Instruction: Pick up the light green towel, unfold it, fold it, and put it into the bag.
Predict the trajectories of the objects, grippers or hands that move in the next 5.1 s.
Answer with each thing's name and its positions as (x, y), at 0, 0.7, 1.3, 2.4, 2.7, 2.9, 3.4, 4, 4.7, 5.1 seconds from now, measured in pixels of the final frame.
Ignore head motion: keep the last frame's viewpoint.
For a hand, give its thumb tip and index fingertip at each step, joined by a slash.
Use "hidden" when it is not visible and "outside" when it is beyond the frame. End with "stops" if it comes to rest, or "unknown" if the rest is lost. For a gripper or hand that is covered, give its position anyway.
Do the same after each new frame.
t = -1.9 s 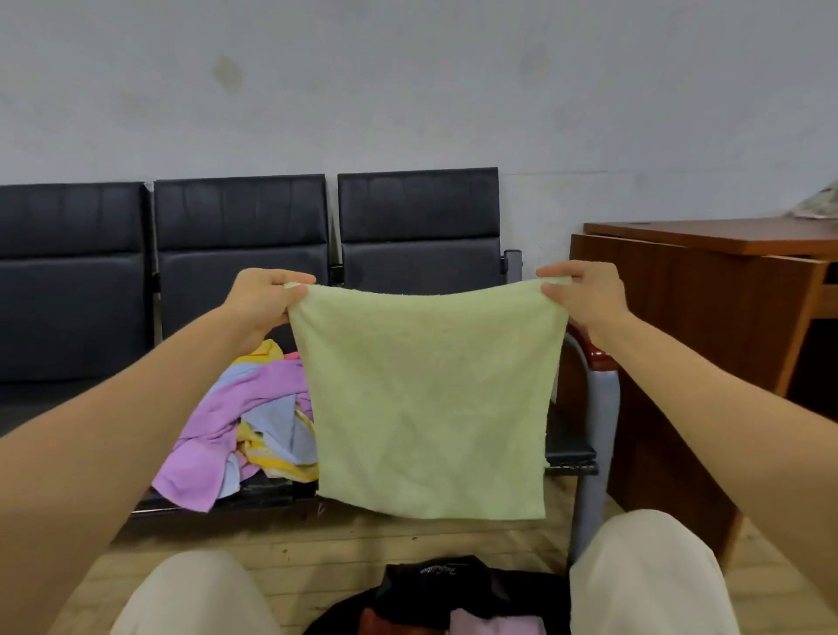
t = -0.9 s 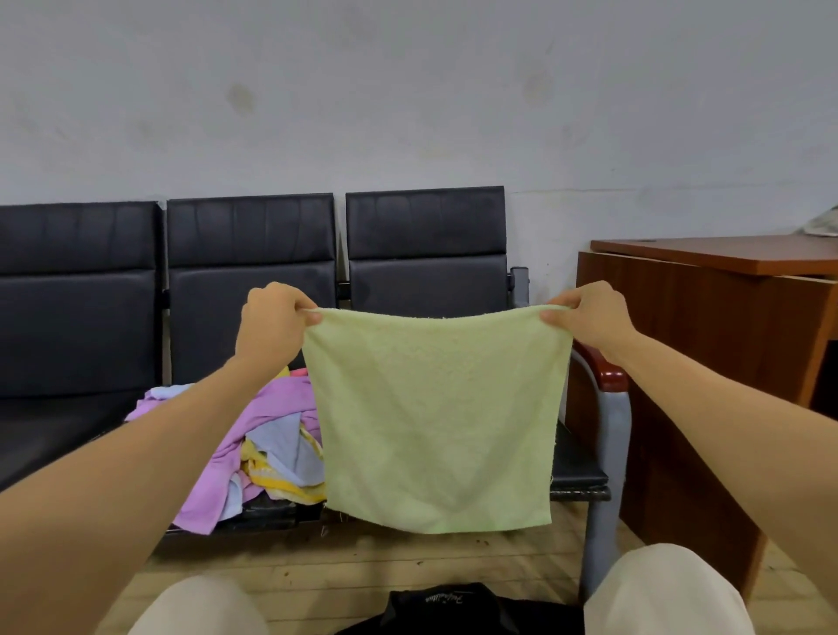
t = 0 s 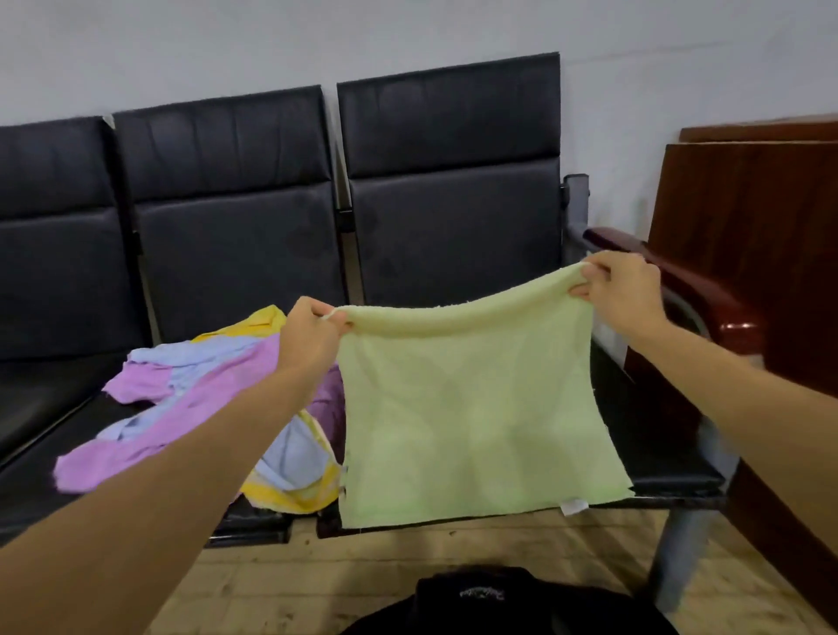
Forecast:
light green striped towel: (471, 412) (464, 435) (472, 442) (464, 442) (465, 447) (474, 451) (518, 465) (539, 469) (498, 492) (488, 516)
left hand: (340, 313)/(337, 315) (390, 451)/(395, 420) (368, 451)/(376, 435) (380, 454)/(342, 450) (374, 438)/(364, 438) (370, 424)/(381, 422) (489, 390)/(490, 391) (550, 429)/(556, 437) (433, 482)/(450, 469) (427, 491)/(445, 495)
right hand: (584, 269)/(575, 272) (564, 428)/(546, 414) (590, 423)/(575, 409) (571, 426)/(597, 439) (561, 443)/(577, 447) (558, 455)/(568, 437) (571, 430)/(568, 441) (583, 416)/(569, 432) (523, 450)/(511, 453) (506, 481)/(495, 441)

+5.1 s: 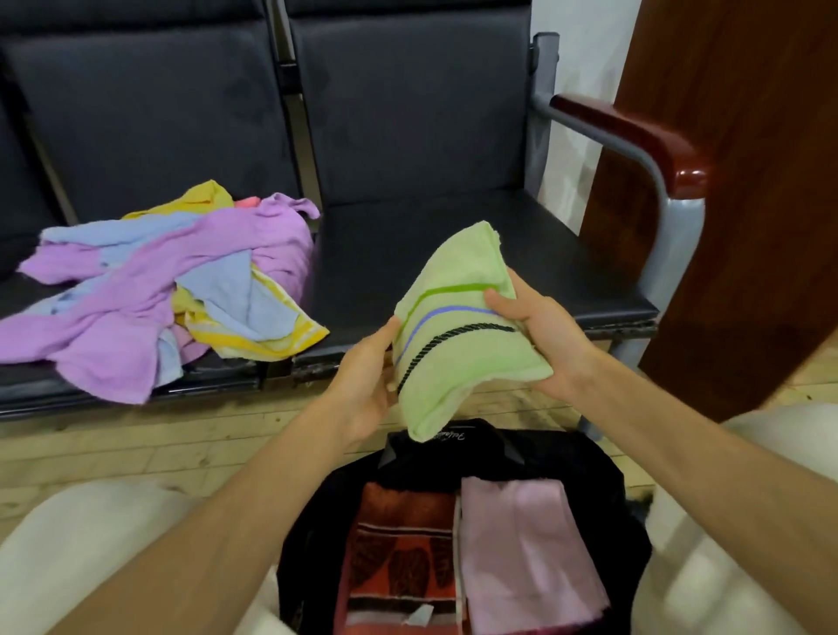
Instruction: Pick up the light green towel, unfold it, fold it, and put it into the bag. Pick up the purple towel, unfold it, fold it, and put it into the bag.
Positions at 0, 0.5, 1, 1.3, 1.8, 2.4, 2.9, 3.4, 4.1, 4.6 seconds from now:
light green striped towel: (461, 330) (426, 468) (411, 543) (405, 556) (405, 525) stops
purple towel: (147, 281) (147, 281) (147, 281) (147, 281) (147, 281) (147, 281) (151, 293) (151, 284) (217, 300) (417, 296)
left hand: (401, 320)/(417, 330) (383, 424)/(387, 411) (378, 501)/(374, 506) (370, 519)/(360, 530) (358, 486)/(351, 505) (199, 323)/(201, 314) (144, 391)/(126, 369) (135, 335)/(124, 343) (226, 287)/(226, 295) (317, 285)/(328, 274)
right hand: (479, 297)/(468, 264) (459, 445)/(450, 406) (443, 534)/(454, 485) (441, 548)/(453, 501) (442, 495)/(440, 487) (295, 319)/(286, 307) (220, 329)/(223, 310) (213, 328)/(215, 306) (237, 288)/(227, 280) (436, 218)/(423, 199)

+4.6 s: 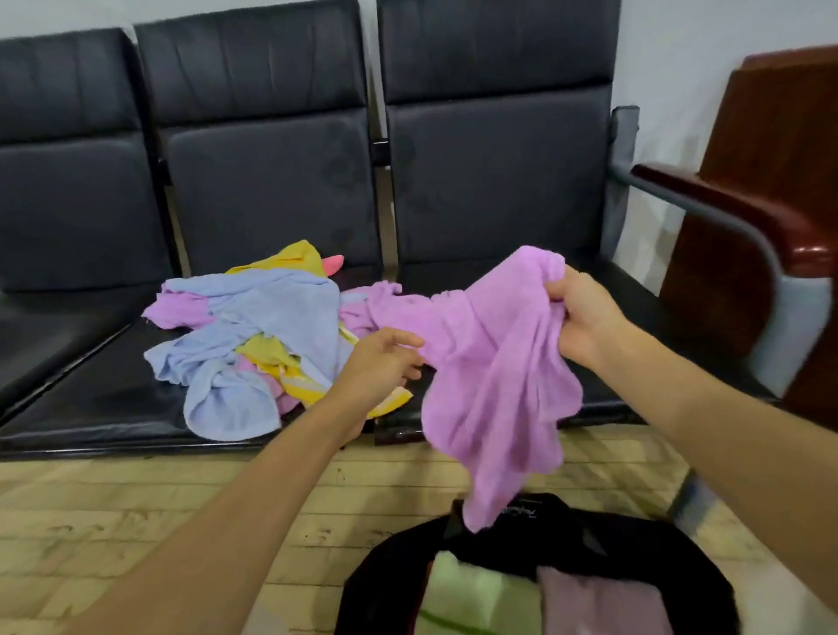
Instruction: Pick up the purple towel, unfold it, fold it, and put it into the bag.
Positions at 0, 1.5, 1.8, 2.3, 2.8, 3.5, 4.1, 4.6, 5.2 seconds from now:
purple towel: (495, 360) (520, 428) (530, 410) (535, 428) (510, 432) (509, 405) (564, 322) (570, 332) (545, 337)
left hand: (413, 354)/(425, 343) (516, 367)/(512, 371) (448, 340)/(476, 333) (441, 309)/(447, 320) (409, 302)/(433, 303) (439, 284)/(456, 270) (424, 103)/(440, 55) (392, 42)/(381, 74) (349, 63)/(345, 51)
right hand: (534, 295)/(522, 276) (544, 370)/(531, 378) (627, 306)/(611, 308) (609, 338)/(615, 351) (613, 351)/(599, 359) (629, 303)/(616, 277) outside outside outside

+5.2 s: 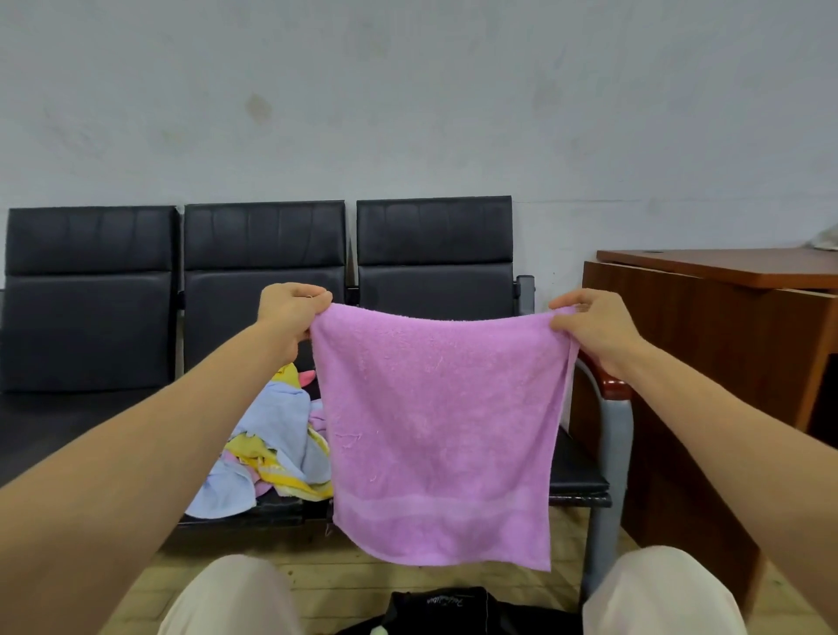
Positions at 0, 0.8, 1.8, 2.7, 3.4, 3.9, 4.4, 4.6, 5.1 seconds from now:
purple towel: (443, 435) (446, 442) (441, 415) (446, 473) (447, 462) (444, 463) (444, 469) (441, 472) (447, 469)
left hand: (330, 298)/(329, 293) (321, 305)/(313, 302) (339, 317)/(343, 317) (388, 470)/(391, 455) (386, 429)/(394, 428) (361, 452)/(373, 456) (365, 461)/(370, 464) (364, 464)/(347, 469) (376, 444)/(370, 442)
right hand: (552, 321)/(548, 306) (563, 311)/(559, 306) (531, 315)/(529, 312) (511, 457)/(493, 452) (508, 424)/(505, 426) (530, 443)/(525, 436) (527, 460)/(533, 472) (517, 453)/(538, 456) (508, 438)/(517, 444)

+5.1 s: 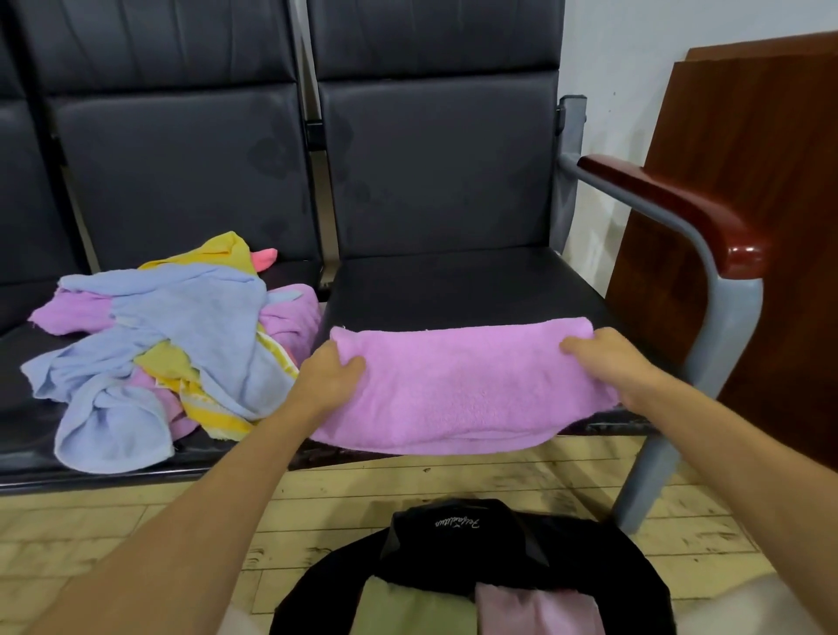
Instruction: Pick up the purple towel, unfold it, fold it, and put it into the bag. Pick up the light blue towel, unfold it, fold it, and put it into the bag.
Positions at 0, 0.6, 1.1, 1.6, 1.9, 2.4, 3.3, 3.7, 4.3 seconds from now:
purple towel: (465, 386) (500, 387) (542, 396) (527, 388) (521, 395) (488, 421) outside outside (408, 629)
left hand: (356, 355)/(348, 351) (406, 310)/(411, 317) (586, 317)/(584, 340) (479, 387)/(504, 369) (456, 394)/(486, 385) (444, 418)/(480, 441) (381, 620)/(374, 622) outside (331, 554)/(327, 526)
right hand: (559, 341)/(569, 348) (581, 358)/(576, 367) (588, 357)/(572, 363) (554, 339)/(563, 353) (554, 340)/(563, 339) (538, 344)/(510, 363) (476, 629)/(473, 632) outside (427, 543)/(424, 519)

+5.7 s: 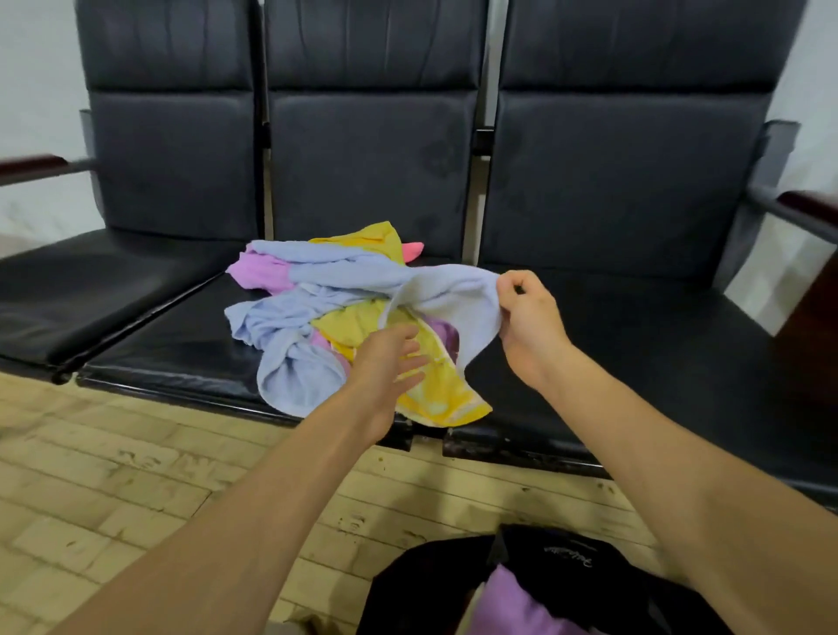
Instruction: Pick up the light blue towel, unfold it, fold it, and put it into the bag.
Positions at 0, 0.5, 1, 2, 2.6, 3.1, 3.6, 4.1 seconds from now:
light blue towel: (412, 285) (493, 346) (546, 384) (597, 457) (613, 465) (609, 463) (609, 450) (639, 472)
left hand: (418, 332)/(424, 335) (530, 322)/(538, 327) (598, 384)/(564, 361) (636, 435)/(631, 420) (593, 382)/(610, 395) (592, 369)/(610, 374) (555, 397)/(562, 369) (608, 458)/(619, 462)
right hand: (498, 289)/(490, 291) (662, 332)/(663, 336) (678, 428)/(680, 436) (695, 396)/(673, 401) (731, 391)/(725, 412) (773, 381)/(759, 385) (794, 361)/(787, 370) (812, 351)/(811, 358)

